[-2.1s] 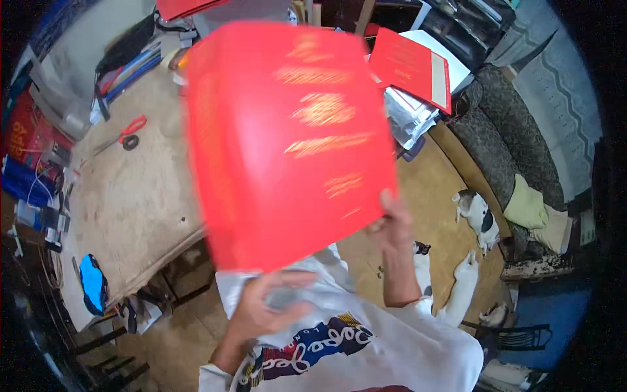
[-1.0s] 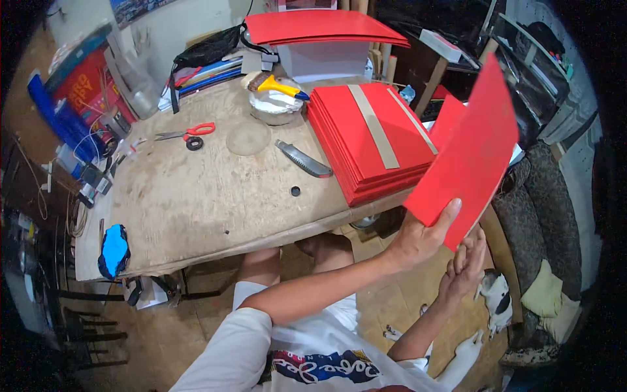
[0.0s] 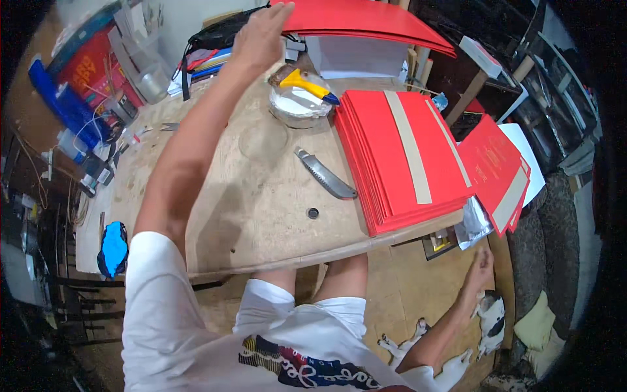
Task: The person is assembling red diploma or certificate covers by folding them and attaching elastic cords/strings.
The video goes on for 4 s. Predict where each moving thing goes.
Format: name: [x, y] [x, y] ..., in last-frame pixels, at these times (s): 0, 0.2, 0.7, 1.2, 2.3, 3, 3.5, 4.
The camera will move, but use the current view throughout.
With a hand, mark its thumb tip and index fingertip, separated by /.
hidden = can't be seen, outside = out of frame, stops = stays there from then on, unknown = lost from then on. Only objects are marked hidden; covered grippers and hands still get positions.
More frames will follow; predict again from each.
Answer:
red cover with gold lettering: [361, 18] [360, 32] [354, 32] [400, 50] [292, 37] [271, 41] [267, 42] [249, 31]
left hand: [278, 35]/[295, 6] [273, 44]/[290, 26] [262, 38]/[284, 25] [270, 43]/[280, 38] [252, 29]/[264, 22] [212, 32]/[225, 20] [216, 49]/[226, 35] [198, 32]/[208, 17]
right hand: [482, 248]/[481, 246] [448, 258]/[448, 256] [429, 258]/[427, 256] [420, 265]/[418, 264] [360, 273]/[362, 264] [375, 283]/[368, 276] [364, 272]/[360, 267] [351, 270]/[357, 263]

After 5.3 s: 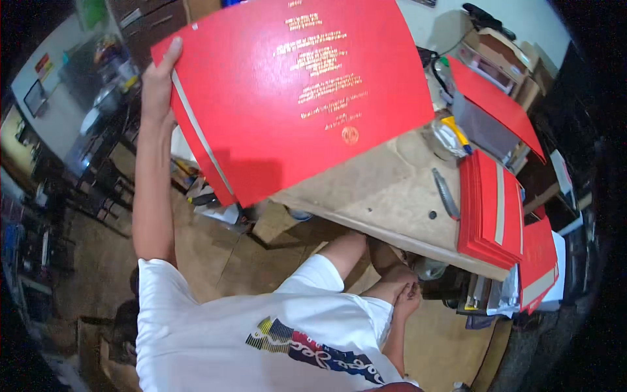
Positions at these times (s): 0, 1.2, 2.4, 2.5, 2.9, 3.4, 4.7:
red cover with gold lettering: [294, 93] [325, 175] [334, 179] [334, 179] [327, 174] [320, 175] [326, 174]
left hand: [179, 44]/[189, 50] [292, 249]/[301, 228] [348, 232]/[349, 240] [345, 234]/[344, 235] [332, 221]/[338, 210] [324, 224]/[333, 212] [319, 220]/[328, 212]
right hand: [410, 283]/[413, 283] [391, 223]/[388, 213] [383, 262]/[395, 263] [394, 234]/[398, 228] [384, 221]/[384, 214] [381, 221]/[381, 217] [364, 218]/[367, 219]

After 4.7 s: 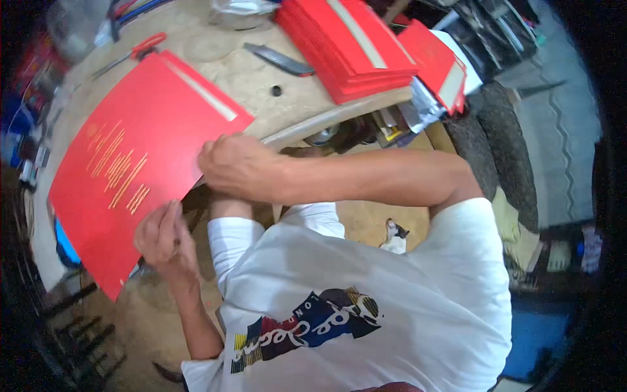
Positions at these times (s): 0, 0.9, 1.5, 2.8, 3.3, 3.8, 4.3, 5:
red cover with gold lettering: [137, 157] [144, 159] [145, 155] [129, 147] [135, 139] [137, 135] [139, 131] [142, 127]
right hand: [217, 164]/[221, 161] [250, 139]/[250, 134] [256, 148]/[253, 140] [134, 271]/[121, 270] [134, 267]/[123, 268] [136, 265]/[127, 266] [133, 264]/[124, 262] [145, 269]/[134, 267]

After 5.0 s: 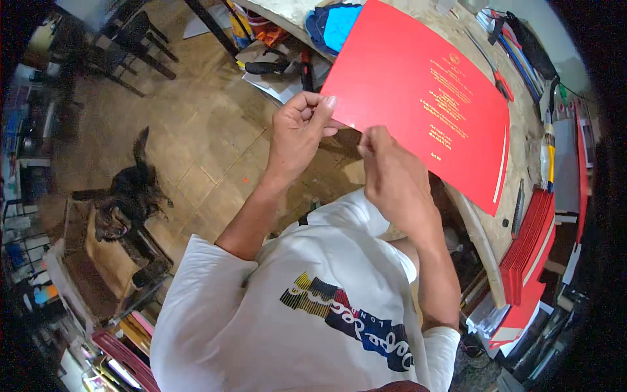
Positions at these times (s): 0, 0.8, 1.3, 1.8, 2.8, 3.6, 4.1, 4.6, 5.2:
red cover with gold lettering: [429, 100] [427, 104] [411, 97] [403, 108] stops
left hand: [330, 102]/[332, 106] [330, 105]/[333, 111] [299, 93]/[299, 92] [363, 163]/[368, 146] [417, 185]/[416, 179] [429, 203]/[433, 200] [393, 205]/[396, 203] [407, 207]/[406, 200] [402, 207]/[398, 204]
right hand: [369, 154]/[369, 142] [356, 132]/[358, 126] [335, 155]/[334, 154] [384, 153]/[372, 154] [521, 229]/[507, 218] [554, 194]/[550, 185] [548, 166]/[550, 162] [554, 174]/[554, 173] [544, 169]/[545, 168]

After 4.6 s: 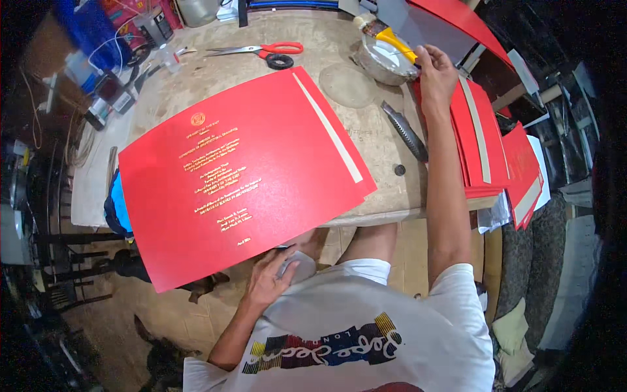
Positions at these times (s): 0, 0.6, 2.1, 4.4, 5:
left hand: [299, 260]/[295, 254] [296, 263]/[292, 264] [293, 277]/[282, 284] [295, 272]/[280, 285] [297, 271]/[282, 284]
right hand: [420, 50]/[420, 47] [406, 58]/[407, 55] [274, 196]/[274, 188] unknown

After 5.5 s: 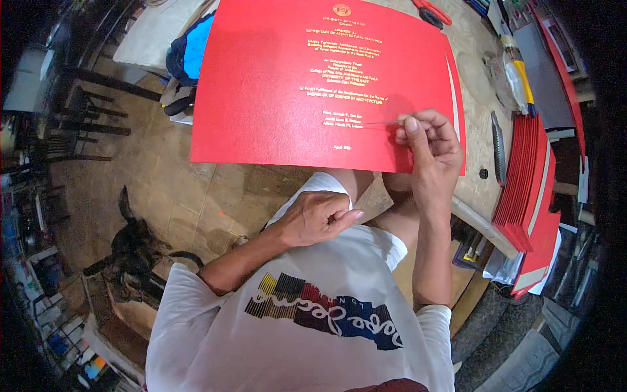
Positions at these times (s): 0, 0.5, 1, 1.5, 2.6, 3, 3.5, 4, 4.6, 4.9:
thin needle-like stick: [382, 123] [429, 175] [423, 207] [500, 85] [473, 67] [470, 67] [485, 77] [494, 122] [477, 161] [474, 162]
left hand: [352, 213]/[332, 219] [368, 210]/[371, 199] [399, 215]/[404, 208] [409, 225]/[406, 221] [281, 149]/[303, 148] [308, 131]/[329, 133] [340, 158]/[356, 160] [436, 172]/[441, 158] [454, 166]/[454, 162] [449, 165]/[450, 166]
right hand: [410, 122]/[411, 114] [450, 176]/[455, 166] [443, 210]/[450, 198] [510, 93]/[508, 90] [486, 73]/[486, 71] [485, 74]/[484, 71] [501, 83]/[500, 80] [517, 132]/[516, 123] [503, 163]/[502, 150] [497, 163]/[498, 148]

